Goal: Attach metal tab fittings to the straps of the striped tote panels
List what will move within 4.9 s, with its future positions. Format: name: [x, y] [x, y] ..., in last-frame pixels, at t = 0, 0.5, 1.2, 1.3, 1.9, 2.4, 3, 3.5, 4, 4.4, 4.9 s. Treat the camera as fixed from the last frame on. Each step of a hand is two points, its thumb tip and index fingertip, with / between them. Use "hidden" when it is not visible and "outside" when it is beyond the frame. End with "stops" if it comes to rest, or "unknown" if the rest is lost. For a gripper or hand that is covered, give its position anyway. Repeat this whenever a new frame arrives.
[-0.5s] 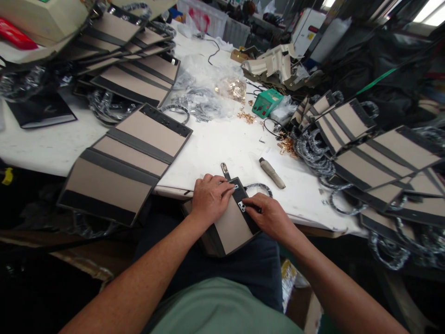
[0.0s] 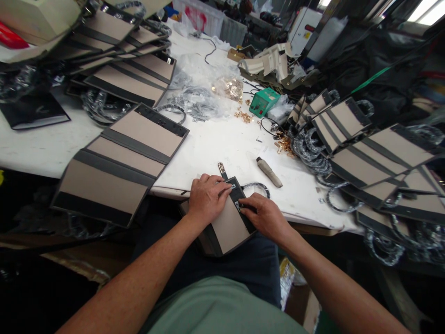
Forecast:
awl with wrapped handle: [269, 172] [269, 172] [273, 167] [274, 168] [249, 173] [247, 178] [247, 173] [257, 167] [237, 175] [242, 174] [250, 170]
left hand: [230, 190]/[231, 188] [230, 189]/[231, 188] [229, 188]/[230, 187] [229, 189]/[230, 187] [229, 188]/[230, 186] [225, 186]/[218, 190] [228, 184]/[218, 187] [227, 185]/[218, 187] [227, 185]/[221, 186] [226, 185]/[218, 189] [226, 185]/[218, 189]
right hand: [243, 209]/[237, 203] [245, 209]/[238, 202] [274, 158]/[267, 154] [283, 155]/[271, 152] [252, 156]/[250, 167] [241, 166]/[241, 179] [242, 160]/[244, 172] [243, 158]/[245, 171] [224, 168]/[229, 182] [234, 165]/[238, 178] [239, 164]/[242, 177]

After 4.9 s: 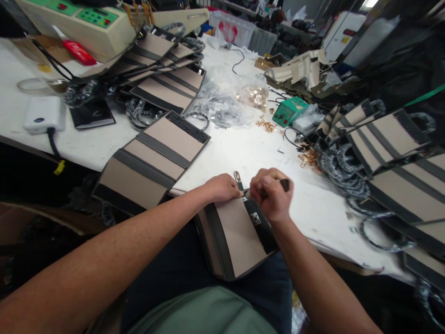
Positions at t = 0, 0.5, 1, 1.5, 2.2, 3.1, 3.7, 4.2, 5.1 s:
striped tote panel with ring handles: [236, 236] [234, 237] [233, 234] [234, 235] [232, 234] [228, 236] [224, 235] [225, 234] [226, 232]
awl with wrapped handle: [269, 189] [262, 190] [267, 189] [267, 189] [286, 215] [267, 212] [246, 227] [267, 219] [267, 266]
left hand: [241, 199]/[233, 202] [242, 197]/[234, 201] [260, 277]/[262, 236] [255, 271]/[262, 231] [252, 270]/[260, 231] [250, 270]/[258, 232] [249, 266]/[256, 229] [250, 271]/[258, 233] [240, 264]/[254, 237]
right hand: [258, 182]/[260, 195] [253, 180]/[256, 192] [257, 179]/[260, 190] [257, 179]/[259, 189] [293, 199]/[290, 209] [255, 202]/[258, 215] [235, 222]/[242, 233] [263, 207]/[265, 223] [255, 259]/[248, 263]

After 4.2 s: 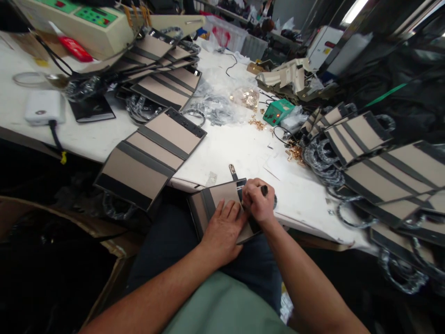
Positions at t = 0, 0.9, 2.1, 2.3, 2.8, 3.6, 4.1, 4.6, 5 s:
striped tote panel with ring handles: [221, 215] [222, 213] outside [318, 298] [259, 231] [272, 223] [269, 219] stops
awl with wrapped handle: [257, 194] [258, 240] [316, 231] [337, 228] [245, 181] [261, 195] [258, 193] [241, 191] [225, 183]
square metal backing plate: hidden [244, 205] [253, 239] [256, 250] [228, 206] [232, 202] stops
left hand: [243, 245]/[250, 213] [235, 242]/[247, 216] [273, 316]/[283, 291] [248, 254]/[254, 242] [228, 212]/[227, 209] [233, 203]/[232, 205] stops
right hand: [254, 184]/[256, 197] [248, 233]/[241, 240] unknown

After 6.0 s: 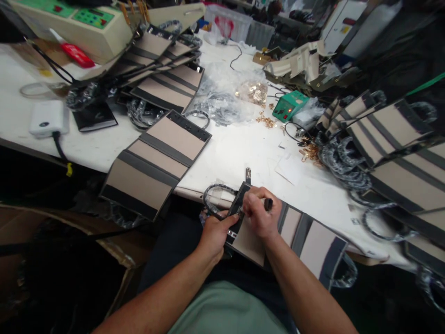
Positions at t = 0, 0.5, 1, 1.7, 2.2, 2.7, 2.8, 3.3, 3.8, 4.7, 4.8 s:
striped tote panel with ring handles: [286, 237] [287, 243] [286, 246] [287, 242] [278, 234] [278, 238] [281, 240] [282, 242] [281, 221] [280, 248] [280, 249]
awl with wrapped handle: [260, 205] [261, 197] [267, 208] [267, 218] [265, 216] [263, 215] [266, 215] [294, 196] [297, 200] stops
narrow metal backing plate: [282, 147] [282, 147] [282, 147] [282, 147] [282, 147] [282, 147] [282, 147] [282, 147] [280, 144] [247, 190] [247, 190]
left hand: [243, 215]/[243, 214] [242, 220]/[241, 216] [245, 216]/[249, 193] [242, 207]/[247, 189] [238, 205]/[246, 190] [239, 204]/[246, 190] [242, 206]/[248, 190] [241, 209]/[247, 189] [235, 207]/[245, 187] [244, 214]/[247, 190] [244, 214]/[247, 190]
right hand: [257, 196]/[259, 211] [257, 198]/[254, 195] [258, 204]/[254, 197] [255, 214]/[251, 195] [248, 211]/[250, 192] [248, 211]/[250, 193] [249, 211]/[251, 194] [276, 186]/[281, 185] [283, 145]/[280, 146] [253, 192]/[247, 193] [253, 193]/[247, 194]

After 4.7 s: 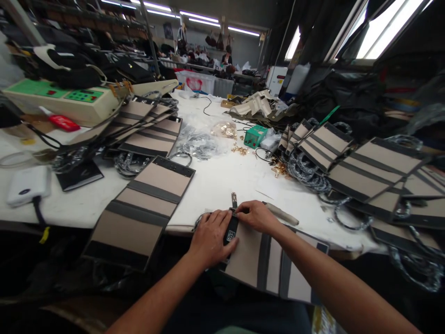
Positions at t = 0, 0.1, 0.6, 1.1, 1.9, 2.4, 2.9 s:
awl with wrapped handle: [282, 214] [282, 214] [282, 214] [282, 214] [282, 214] [282, 214] [278, 203]
left hand: [236, 237]/[234, 214] [236, 238]/[234, 214] [235, 238]/[236, 215] [235, 237]/[236, 215] [234, 217]/[238, 214] [235, 215]/[238, 214] [236, 212]/[237, 213]
right hand: [239, 215]/[235, 217] [239, 216]/[235, 217] [238, 215]/[236, 216] [241, 221]/[240, 220] [242, 220]/[238, 220] [244, 219]/[240, 219] [273, 202]/[270, 197]

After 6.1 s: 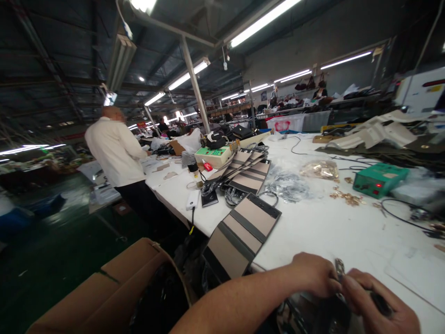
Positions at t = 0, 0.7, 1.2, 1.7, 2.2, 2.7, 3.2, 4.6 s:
striped tote panel with ring handles: [327, 320] outside outside [321, 297] [350, 321] outside outside outside
awl with wrapped handle: hidden [385, 272] [361, 262] [336, 253] [357, 262] [351, 262] [364, 261] [442, 319]
square metal backing plate: hidden [335, 312] [334, 312] [332, 311] [330, 310] [329, 309] [332, 304] [351, 331]
narrow metal backing plate: hidden [345, 284] [338, 283] hidden hidden hidden [337, 277] [370, 299]
left hand: [335, 287]/[328, 281] [338, 282]/[331, 277] [334, 274]/[328, 273] [338, 280]/[328, 272] [338, 284]/[328, 280] [331, 269]/[327, 273] [332, 269]/[327, 272] [329, 272]/[329, 261]

